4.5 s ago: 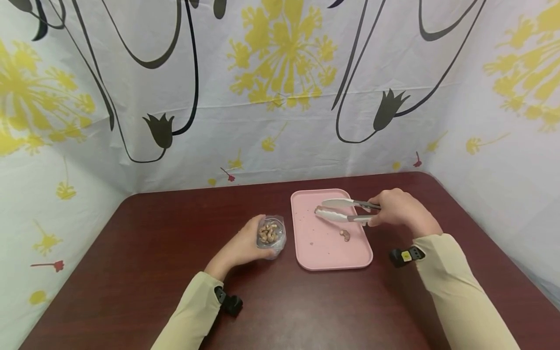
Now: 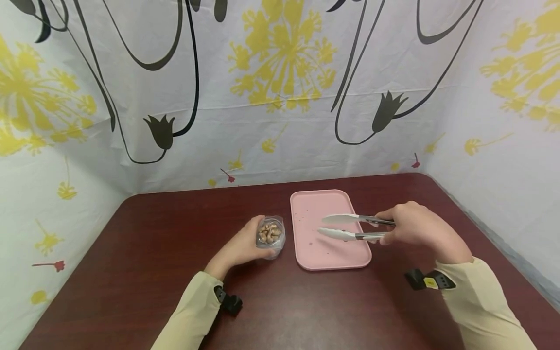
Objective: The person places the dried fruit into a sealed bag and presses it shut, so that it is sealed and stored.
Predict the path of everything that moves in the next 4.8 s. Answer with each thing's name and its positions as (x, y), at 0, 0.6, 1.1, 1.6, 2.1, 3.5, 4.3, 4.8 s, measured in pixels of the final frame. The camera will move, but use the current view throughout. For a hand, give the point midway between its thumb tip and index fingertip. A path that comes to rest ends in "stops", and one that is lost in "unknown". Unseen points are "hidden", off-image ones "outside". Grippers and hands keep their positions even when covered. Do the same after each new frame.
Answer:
white and steel tongs: (367, 227) (376, 230) (374, 230) (370, 229) (382, 226) (368, 228) (364, 226) (363, 229)
cashew nut: (345, 236) (345, 236) (345, 236) (345, 236) (345, 236) (326, 231) (321, 229) (320, 227)
right hand: (381, 235) (392, 237) (389, 237) (384, 235) (399, 233) (382, 234) (378, 234) (378, 237)

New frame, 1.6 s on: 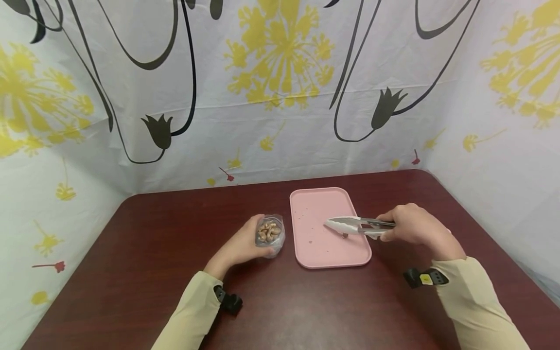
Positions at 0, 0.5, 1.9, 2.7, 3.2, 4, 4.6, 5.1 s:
white and steel tongs: (369, 227) (381, 224) (368, 226) (363, 224) (362, 227) stops
cashew nut: (345, 234) (345, 234) (326, 229) (320, 227) (319, 225) (315, 224) stops
right hand: (384, 233) (399, 231) (382, 232) (378, 232) (378, 235) (375, 236) stops

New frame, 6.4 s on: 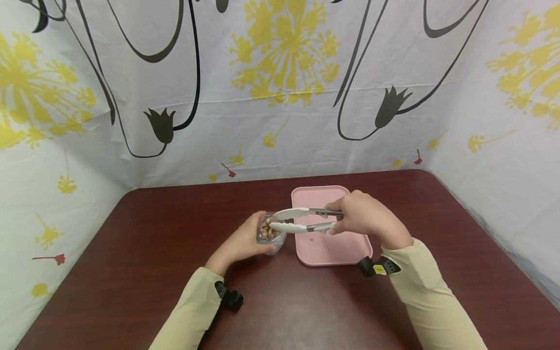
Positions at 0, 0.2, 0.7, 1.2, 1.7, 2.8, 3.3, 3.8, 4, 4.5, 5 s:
white and steel tongs: (318, 220) (314, 221) (316, 221) (322, 222) (336, 213) (391, 206) (393, 209) (391, 211) stops
right hand: (335, 228) (332, 230) (332, 230) (338, 226) (352, 220) (398, 215) (400, 216) (398, 219) (398, 220) (401, 221) (385, 206)

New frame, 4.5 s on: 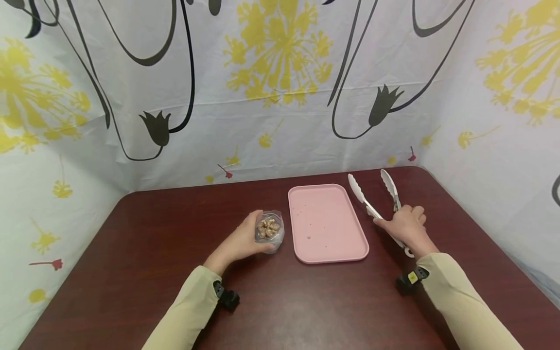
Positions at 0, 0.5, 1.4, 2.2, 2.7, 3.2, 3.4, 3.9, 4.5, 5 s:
clear zip bag with nuts: (270, 229) (270, 228) (271, 219) (278, 215) (279, 212) (293, 208) (293, 202) (294, 201) (292, 200) (289, 203)
left hand: (272, 228) (273, 227) (273, 216) (283, 210) (285, 213) (285, 212) (283, 212) (288, 217) (284, 214) (282, 217)
right hand: (396, 217) (380, 203) (312, 225) (299, 216) (305, 212) (319, 200) (322, 196) (325, 192) (321, 193) (318, 193)

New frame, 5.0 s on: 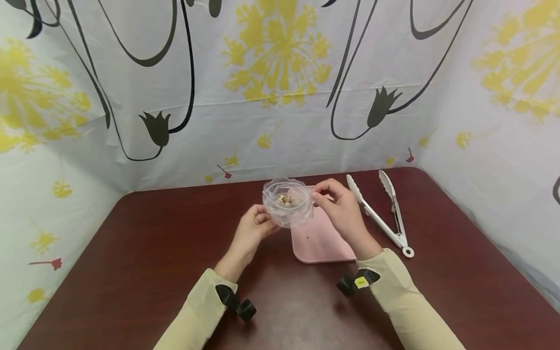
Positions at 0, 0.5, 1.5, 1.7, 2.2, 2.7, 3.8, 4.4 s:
clear zip bag with nuts: (288, 203) (288, 202) (288, 193) (290, 192) (292, 190) (294, 190) (292, 196) (288, 191)
left hand: (281, 217) (278, 218) (275, 221) (274, 222) (274, 226) (277, 229) (270, 178) (267, 172)
right hand: (317, 194) (319, 190) (322, 167) (325, 163) (329, 158) (335, 154) (322, 162) (324, 175)

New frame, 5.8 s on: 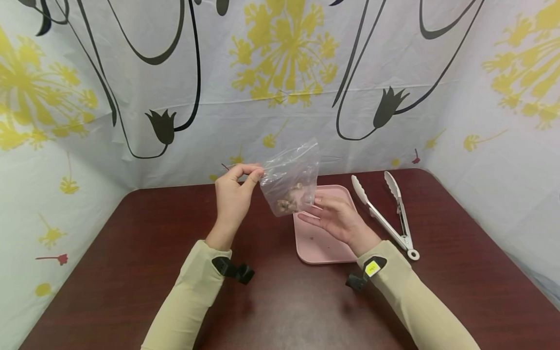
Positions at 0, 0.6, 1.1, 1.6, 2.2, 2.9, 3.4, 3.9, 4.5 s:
clear zip bag with nuts: (291, 182) (293, 185) (287, 191) (284, 190) (283, 193) (283, 190) (286, 190) (287, 196) (290, 196)
right hand: (316, 198) (319, 201) (318, 207) (314, 209) (313, 215) (320, 223) (321, 222) (320, 187) (316, 172)

